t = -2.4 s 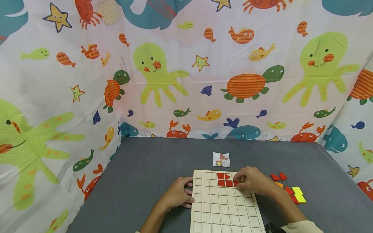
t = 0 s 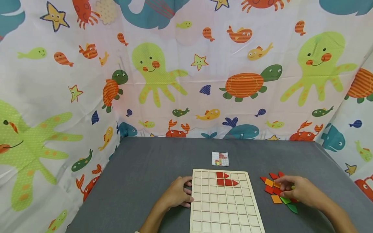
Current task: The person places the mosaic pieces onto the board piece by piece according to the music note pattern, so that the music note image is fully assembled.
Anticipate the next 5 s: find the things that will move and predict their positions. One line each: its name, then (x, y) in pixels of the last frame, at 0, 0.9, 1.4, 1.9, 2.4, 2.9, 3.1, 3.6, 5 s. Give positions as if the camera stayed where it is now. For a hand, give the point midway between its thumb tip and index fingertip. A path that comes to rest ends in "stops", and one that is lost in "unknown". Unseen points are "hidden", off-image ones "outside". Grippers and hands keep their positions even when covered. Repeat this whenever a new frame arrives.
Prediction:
red square tile: (277, 191) (277, 191) (276, 191) (262, 188) (245, 187) (233, 185) (229, 187) (223, 189) (221, 190)
right hand: (276, 187) (276, 191) (276, 190) (262, 189) (244, 189) (233, 186) (229, 187) (223, 189) (245, 182)

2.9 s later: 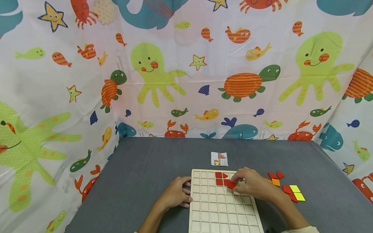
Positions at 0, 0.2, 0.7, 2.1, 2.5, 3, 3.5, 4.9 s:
red square tile: (231, 185) (228, 186) (222, 189) stops
red square tile: (267, 189) (267, 189) (267, 189) (267, 189) (267, 189) (267, 189) (265, 189) (252, 186)
right hand: (232, 186) (228, 187) (222, 189) (244, 182) (260, 183) (268, 187) (265, 189) (251, 187)

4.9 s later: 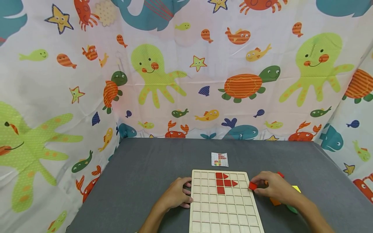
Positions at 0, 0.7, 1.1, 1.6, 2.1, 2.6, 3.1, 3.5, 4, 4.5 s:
red square tile: (252, 186) (236, 188) (231, 190) stops
right hand: (252, 187) (235, 188) (230, 189) (230, 189) (228, 189) (235, 189) (251, 187) (265, 186) (279, 185) (284, 186)

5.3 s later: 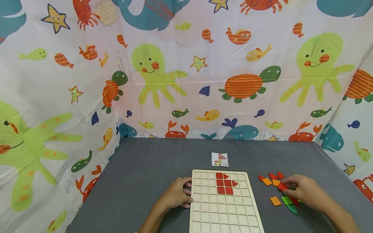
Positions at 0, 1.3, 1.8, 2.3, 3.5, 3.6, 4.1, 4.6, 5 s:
red square tile: (283, 187) (239, 185) (238, 190) stops
right hand: (280, 187) (239, 186) (237, 190) (237, 192) (264, 173) (264, 174) (260, 178) (257, 183) (256, 185)

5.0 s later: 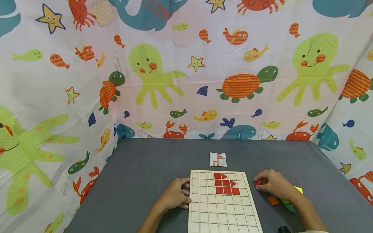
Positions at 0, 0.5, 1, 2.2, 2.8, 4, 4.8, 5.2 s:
red triangle tile: (256, 184) (253, 184) (246, 188) (242, 192) stops
orange square tile: (275, 182) (275, 182) (275, 182) (275, 182) hidden (275, 184) (269, 181) (257, 183)
right hand: (254, 184) (250, 185) (243, 190) (242, 189) (261, 178) (276, 183) (269, 181) (258, 182)

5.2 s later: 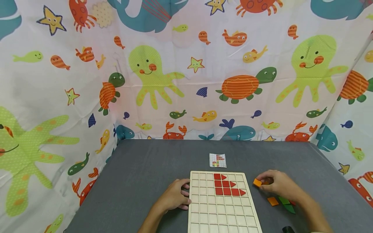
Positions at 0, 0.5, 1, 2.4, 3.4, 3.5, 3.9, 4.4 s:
orange square tile: (257, 183) (245, 185) (233, 189) (221, 199) stops
right hand: (257, 183) (245, 186) (233, 189) (222, 197) (229, 189) (236, 186) (251, 186) (270, 193)

